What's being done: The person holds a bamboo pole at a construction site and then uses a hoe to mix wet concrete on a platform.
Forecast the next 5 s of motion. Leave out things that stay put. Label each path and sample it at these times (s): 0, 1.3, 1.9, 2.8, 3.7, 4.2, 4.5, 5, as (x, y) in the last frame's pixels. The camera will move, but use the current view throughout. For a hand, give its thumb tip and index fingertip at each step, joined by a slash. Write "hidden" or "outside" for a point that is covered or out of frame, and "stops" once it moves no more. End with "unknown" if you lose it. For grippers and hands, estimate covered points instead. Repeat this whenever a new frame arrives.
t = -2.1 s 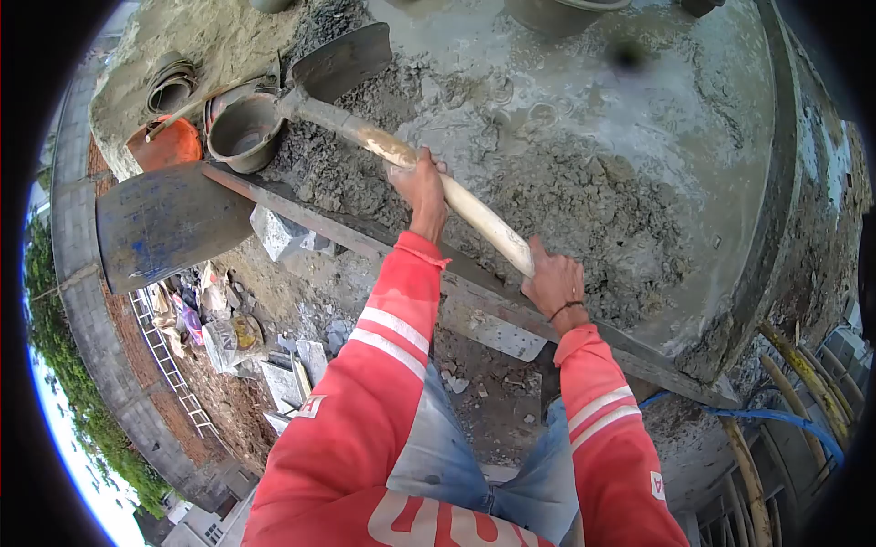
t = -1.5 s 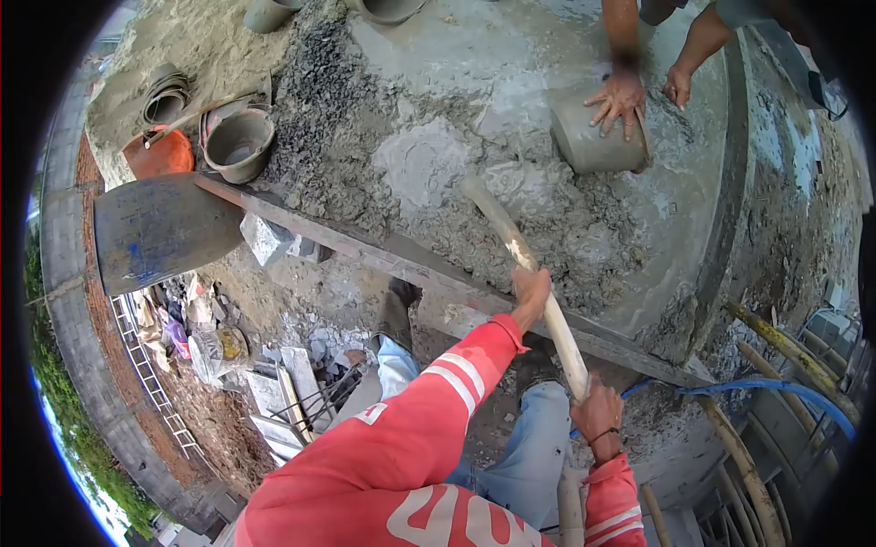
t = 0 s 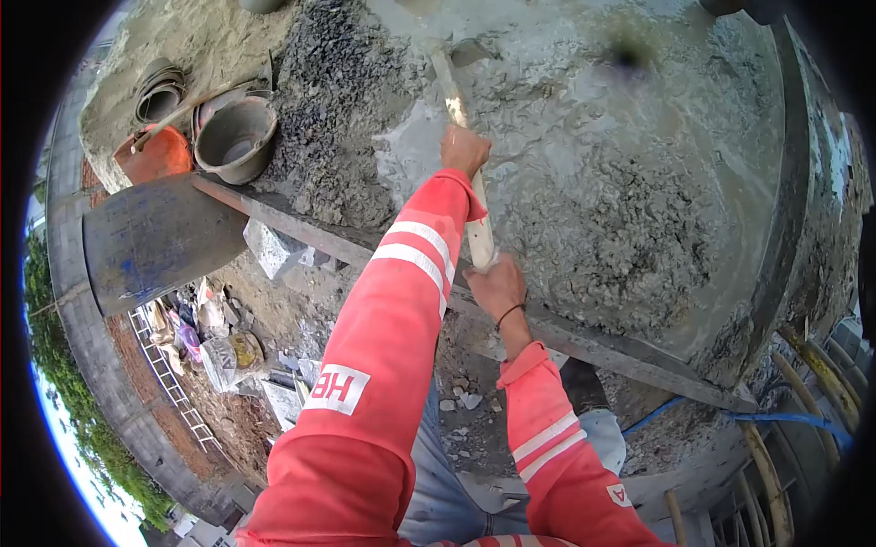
wooden-handled hoe: (456, 109) (653, 403) (744, 233) (658, 395) (779, 213) (682, 339) (601, 379) (670, 186)
left hand: (483, 143)/(463, 137) (681, 411)/(680, 407) (732, 241)/(721, 235) (667, 428)/(656, 412) (755, 218)/(749, 217) (676, 373)/(665, 361) (617, 415)/(606, 401) (658, 216)/(649, 205)
right hand: (472, 273)/(490, 262) (660, 525)/(671, 513) (667, 388)/(673, 378) (576, 521)/(586, 513) (716, 329)/(723, 320) (610, 475)/(621, 470) (560, 513)/(571, 505) (618, 343)/(629, 333)

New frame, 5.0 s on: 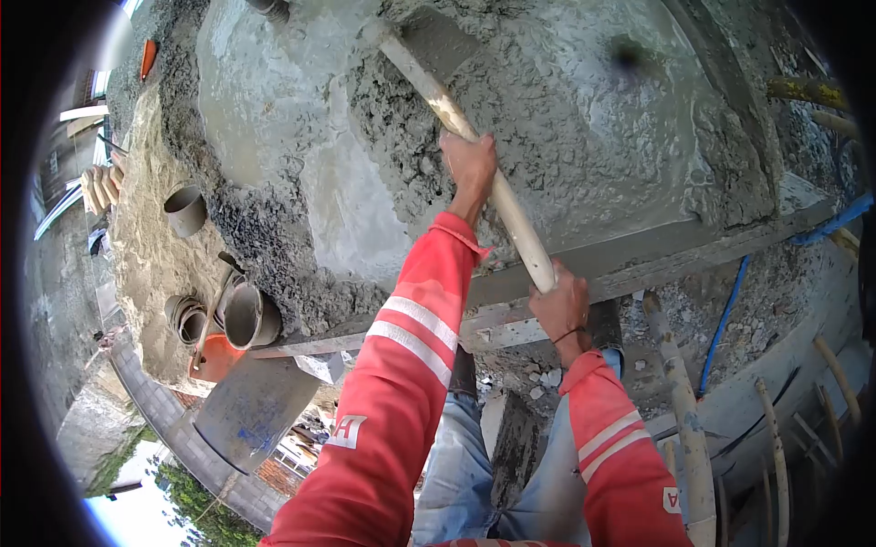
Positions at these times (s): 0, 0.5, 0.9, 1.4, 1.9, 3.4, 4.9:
wooden-handled hoe: (446, 109) (511, 31) (587, 248) (585, 156) (468, 9) (468, 273) (271, 198)
left hand: (480, 136)/(464, 137) (529, 54)/(519, 61) (618, 279)/(597, 269) (611, 190)/(591, 189) (513, 45)/(484, 52) (520, 286)/(519, 287) (286, 196)/(293, 208)
right hand: (536, 289)/(548, 268) (582, 215)/(595, 195) (614, 422)/(628, 412) (619, 344)/(632, 330) (562, 246)/(576, 216) (615, 420)/(623, 384) (474, 295)/(474, 268)

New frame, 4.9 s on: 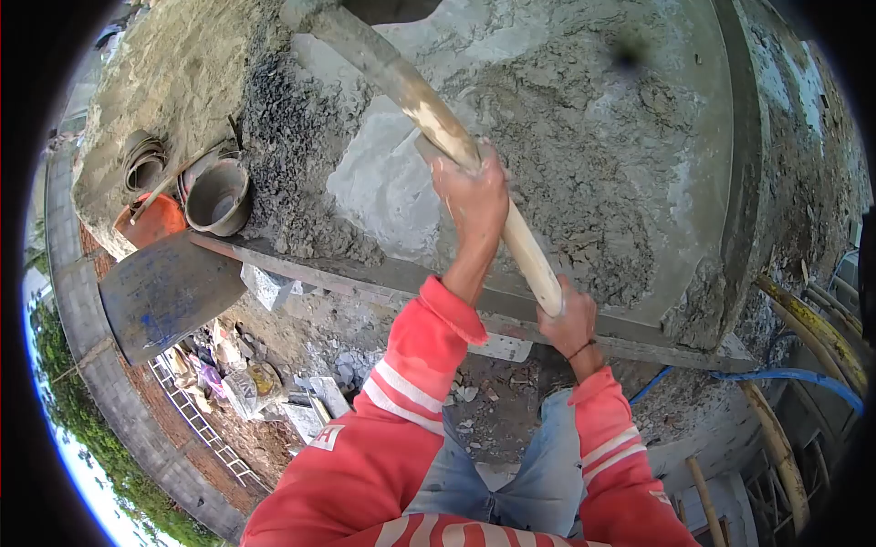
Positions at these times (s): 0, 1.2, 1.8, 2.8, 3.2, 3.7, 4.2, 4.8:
wooden-handled hoe: (438, 123) (468, 158) (560, 288) (592, 173) (542, 241) (535, 54) (500, 284) (620, 191)
left hand: (486, 145)/(477, 157) (506, 193)/(488, 199) (578, 295)/(571, 298) (602, 222)/(580, 208) (552, 268)/(538, 266) (565, 116)/(546, 116) (509, 319)/(493, 303) (611, 219)/(596, 208)
right hand: (544, 309)/(555, 291) (537, 366)/(551, 346) (620, 462)/(626, 454) (570, 334)/(583, 324) (501, 394)/(515, 388) (517, 281)/(540, 264) (448, 426)/(466, 416) (563, 330)/(575, 325)

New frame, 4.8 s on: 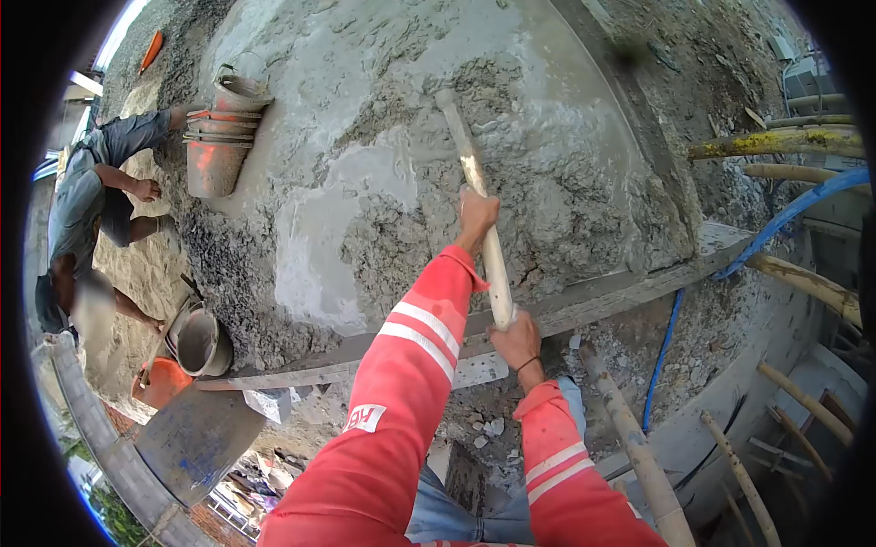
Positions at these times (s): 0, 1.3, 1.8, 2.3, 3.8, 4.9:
wooden-handled hoe: (472, 171) (430, 140) (530, 227) (547, 303) (528, 126) (427, 167)
left hand: (488, 200)/(473, 199) (479, 189)/(464, 199) (549, 263)/(539, 262) (568, 339)/(557, 336) (549, 155)/(536, 158) (452, 176)/(451, 180)
right hand: (488, 330)/(502, 317) (480, 347)/(497, 324) (545, 388)/(559, 374) (567, 450)/(575, 436) (582, 261)/(584, 244) (500, 311)/(506, 291)

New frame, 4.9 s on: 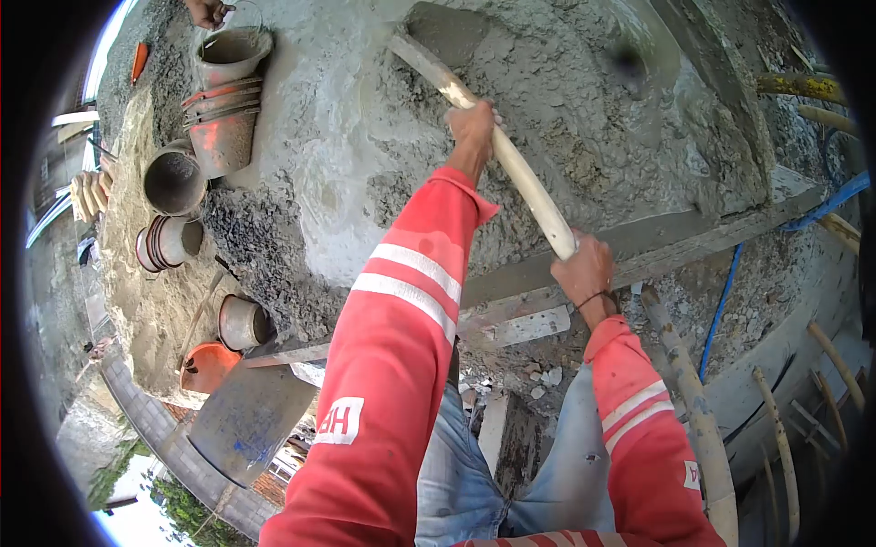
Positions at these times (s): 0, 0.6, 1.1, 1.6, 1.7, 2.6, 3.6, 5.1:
wooden-handled hoe: (460, 96) (533, 308) (320, 157) (250, 312) (268, 323) (575, 282) (465, 44) (311, 319)
left hand: (493, 105)/(491, 110) (561, 315)/(558, 319) (350, 166)/(347, 175) (272, 302)/(272, 309) (294, 310)/(296, 316) (617, 310)/(607, 309) (512, 60)/(509, 66) (311, 338)/(311, 342)
right hand: (565, 264)/(571, 239) (607, 467)/(617, 447) (423, 315)/(429, 290) (329, 376)/(336, 360) (351, 387)/(360, 371) (644, 452)/(656, 433) (607, 246)/(615, 203) (435, 422)/(435, 407)

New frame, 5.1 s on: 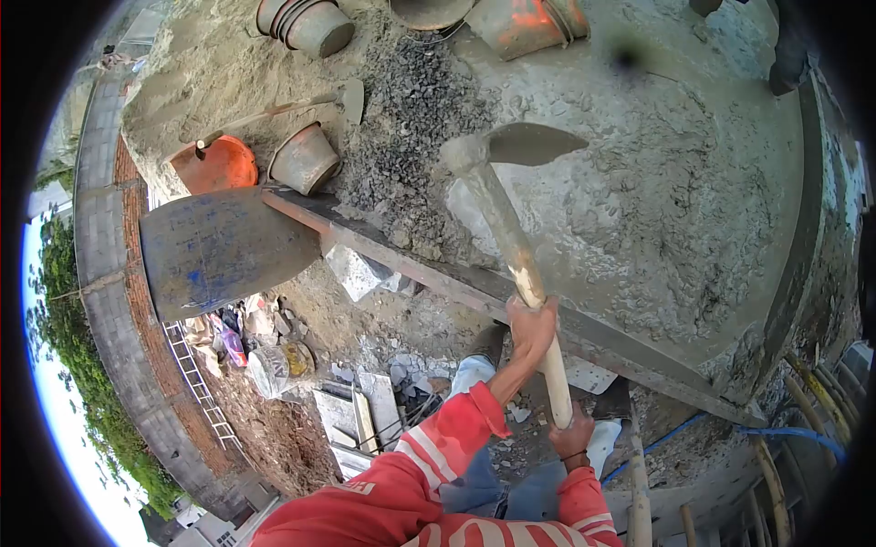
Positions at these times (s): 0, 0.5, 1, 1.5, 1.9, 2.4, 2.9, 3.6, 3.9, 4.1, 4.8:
wooden-handled hoe: (523, 267) (439, 184) (355, 181) (526, 298) (364, 127) (463, 224) (406, 182) (514, 290) (468, 189) (495, 137) (604, 296)
left hand: (553, 296)/(545, 298) (463, 199)/(451, 201) (395, 204)/(384, 207) (543, 321)/(532, 321) (403, 157)/(390, 161) (482, 248)/(468, 246) (440, 194)/(423, 194) (527, 308)/(518, 304) (506, 201)/(485, 199) (513, 157)/(493, 155) (614, 307)/(612, 313)
right hand: (553, 416)/(565, 405) (491, 306)/(500, 291) (459, 316)/(465, 297) (554, 430)/(562, 427) (479, 312)/(480, 291) (490, 360)/(496, 361) (498, 305)/(503, 292) (531, 420)/(541, 414) (540, 312)/(548, 299) (527, 263)/(536, 252) (608, 455)/(612, 449)

